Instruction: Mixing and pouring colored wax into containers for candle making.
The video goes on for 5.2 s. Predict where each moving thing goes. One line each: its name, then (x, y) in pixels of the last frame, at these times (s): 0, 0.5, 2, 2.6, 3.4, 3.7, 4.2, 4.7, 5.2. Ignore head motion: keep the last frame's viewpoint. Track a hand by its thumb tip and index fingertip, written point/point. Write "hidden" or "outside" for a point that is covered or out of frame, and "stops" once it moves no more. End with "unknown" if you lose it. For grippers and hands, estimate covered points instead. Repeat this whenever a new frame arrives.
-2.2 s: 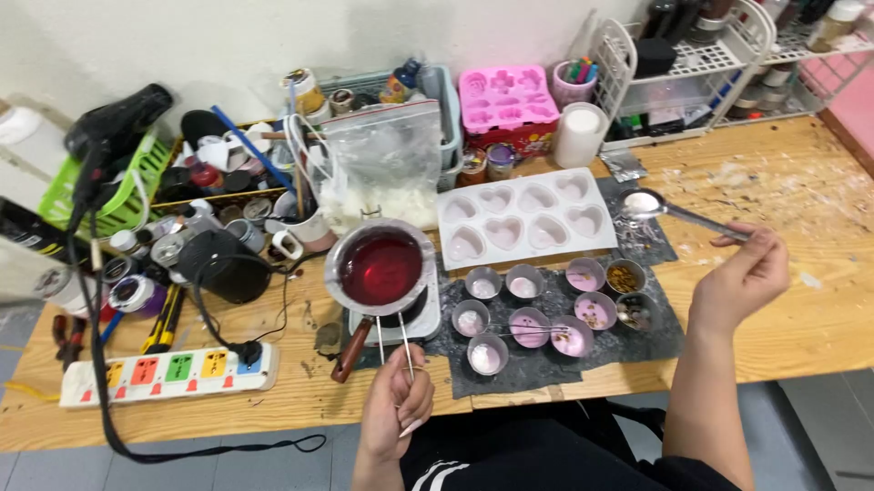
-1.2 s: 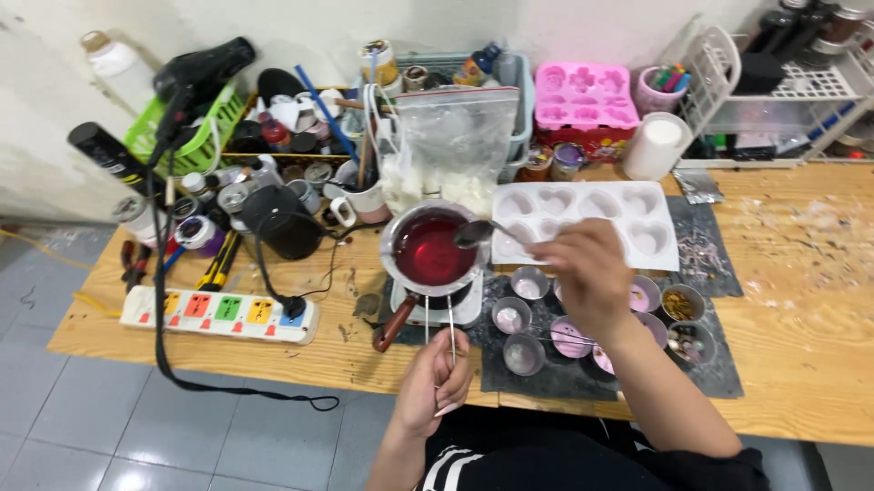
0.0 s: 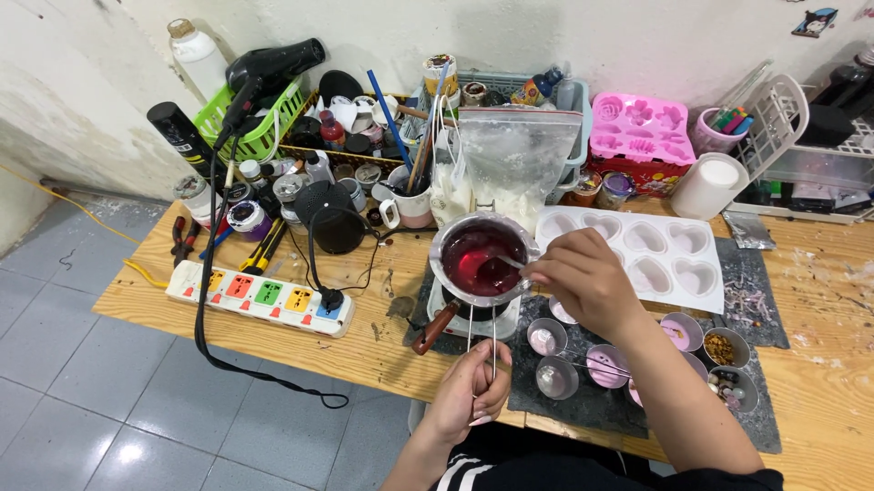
metal spoon: (513, 262) (504, 263) (525, 262) (520, 262) (523, 270) (527, 250) (522, 252) (516, 257) (537, 251)
left hand: (481, 342)/(507, 364) (480, 343)/(507, 365) (482, 335)/(510, 332) (486, 345)/(510, 347) (471, 347)/(507, 336) stops
right hand: (532, 278)/(532, 269) (519, 266)/(516, 261) (535, 265)/(540, 260) (534, 267)/(531, 259) (538, 270)/(530, 264) (541, 264)/(535, 255) (536, 267)/(530, 258) (529, 271)/(523, 260) (553, 253)/(548, 248)

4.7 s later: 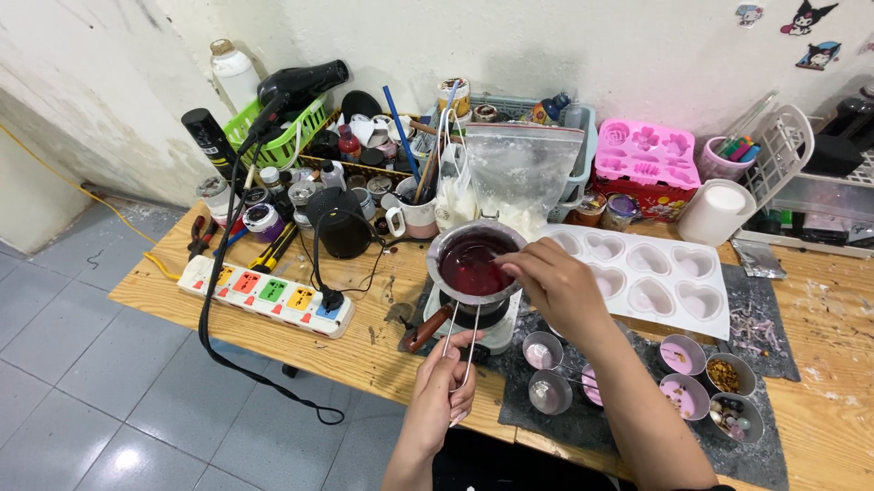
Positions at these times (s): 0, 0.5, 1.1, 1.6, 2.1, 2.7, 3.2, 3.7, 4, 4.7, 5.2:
metal spoon: (494, 256) (514, 252) (508, 260) (506, 249) (507, 250) (506, 256) (499, 252) (503, 254) (508, 262) (497, 257) (494, 273)
left hand: (453, 345)/(484, 337) (457, 347)/(482, 337) (457, 352)/(482, 340) (457, 352)/(482, 341) (461, 353)/(484, 340) (460, 352)/(485, 339) (461, 352)/(486, 339) (461, 349)/(487, 339) (460, 350)/(487, 337) (457, 347)/(490, 341) (449, 327)/(481, 351)
right hand: (506, 270)/(502, 260) (528, 254)/(524, 250) (537, 240)/(522, 245) (539, 241)/(530, 241) (519, 264)/(519, 255) (546, 236)/(533, 239) (512, 264)/(506, 253) (516, 265)/(513, 256) (523, 263)/(521, 258) (507, 263)/(502, 256) (491, 221)/(505, 233)

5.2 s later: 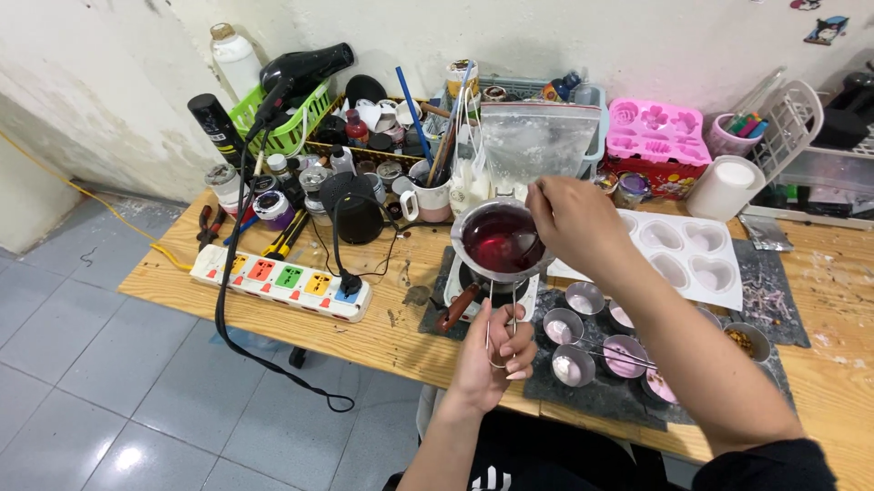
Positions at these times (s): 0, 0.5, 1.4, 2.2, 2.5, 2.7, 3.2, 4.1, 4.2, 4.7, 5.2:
metal spoon: (533, 243) hidden hidden (497, 246) (522, 221) (549, 223) (554, 219) (559, 223) (552, 215) (551, 236) (546, 232)
left hand: (485, 299)/(519, 321) (496, 301)/(525, 328) (487, 298)/(510, 329) (483, 295)/(498, 324) (478, 296)/(509, 319) stops
right hand: (530, 190)/(542, 203) (489, 191)/(502, 196) (485, 210)/(492, 205) (506, 238)/(500, 232) (535, 217)/(531, 210) (556, 198)/(552, 210) (595, 203)/(582, 204) (590, 206)/(573, 210) (579, 212)/(569, 210) (573, 204)/(558, 221) (560, 230)/(557, 228)

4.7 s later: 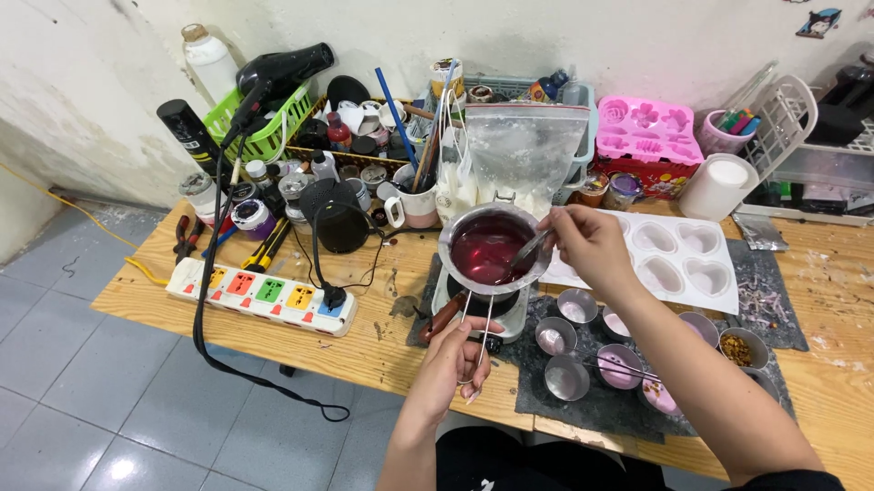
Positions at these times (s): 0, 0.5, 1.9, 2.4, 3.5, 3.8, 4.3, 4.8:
metal spoon: (534, 245) (527, 246) (537, 248) (532, 226) (527, 248) (515, 243) (547, 258) (543, 260)
left hand: (462, 322)/(498, 332) (462, 320)/(497, 330) (464, 326)/(485, 338) (462, 324)/(485, 337) (457, 317)/(483, 334) (455, 314)/(480, 335) (447, 313)/(472, 335) (443, 315)/(470, 335)
right hand: (555, 213)/(541, 229) (541, 243)/(538, 240) (550, 227)/(541, 236) (563, 215)/(556, 216) (547, 258)/(543, 246) (535, 262)/(530, 247) (576, 272)/(574, 238) (644, 360)/(647, 349)

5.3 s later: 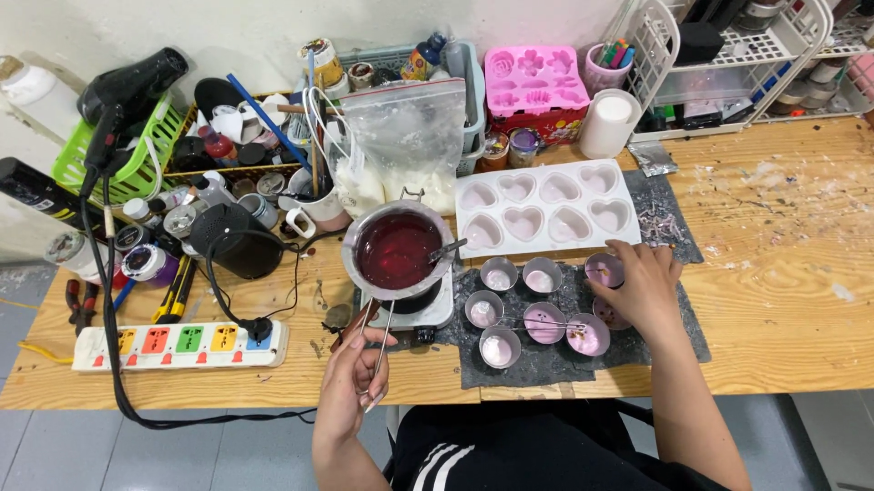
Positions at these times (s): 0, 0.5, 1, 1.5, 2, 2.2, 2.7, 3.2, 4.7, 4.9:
metal spoon: (447, 250) (447, 250) (444, 249) (442, 248) (439, 248) (430, 233) (424, 215) (417, 225) (398, 246) (391, 249)
small metal cup with pink wax: (604, 273) (579, 260) (420, 247) (377, 268) (365, 286) (365, 286) (365, 286) (365, 286) (352, 273) (349, 274)
left hand: (357, 334)/(392, 345) (359, 338)/(395, 342) (363, 343)/(396, 342) (360, 341)/(397, 341) (360, 341)/(399, 343) (360, 341)/(398, 343) (361, 344)/(394, 342) (362, 344)/(397, 343) (365, 347)/(398, 343) (366, 352)/(398, 344)
right hand: (589, 287)/(611, 247) (570, 283)/(590, 236) (443, 277)/(440, 260) (405, 273)/(394, 268) (444, 239)/(453, 228) (430, 223)/(427, 223) (455, 186)/(441, 194) (430, 234)/(425, 223) (408, 273)/(398, 264) (394, 275)/(392, 266)

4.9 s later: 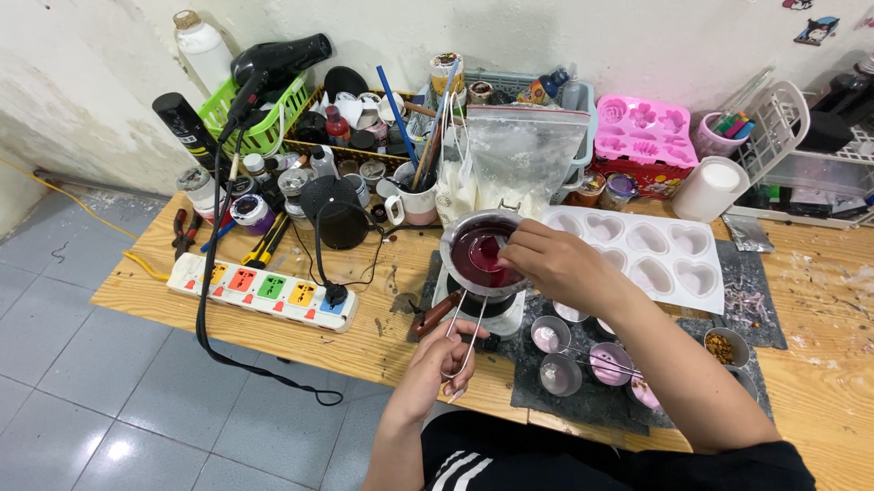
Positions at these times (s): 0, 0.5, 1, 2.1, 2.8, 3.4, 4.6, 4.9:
metal spoon: (500, 247) (507, 243) (515, 262) (513, 262) (513, 266) (516, 249) (509, 246) (501, 254)
left hand: (454, 334)/(484, 336) (457, 339)/(483, 337) (459, 339)/(485, 336) (449, 315)/(495, 332) (457, 314)/(492, 335) stops
right hand: (506, 269)/(509, 260) (522, 256)/(520, 249) (526, 299)/(521, 282) (525, 297)/(519, 279) (522, 304)/(517, 286) (525, 282)/(521, 265) (520, 254)/(522, 249) (511, 290)/(503, 272)

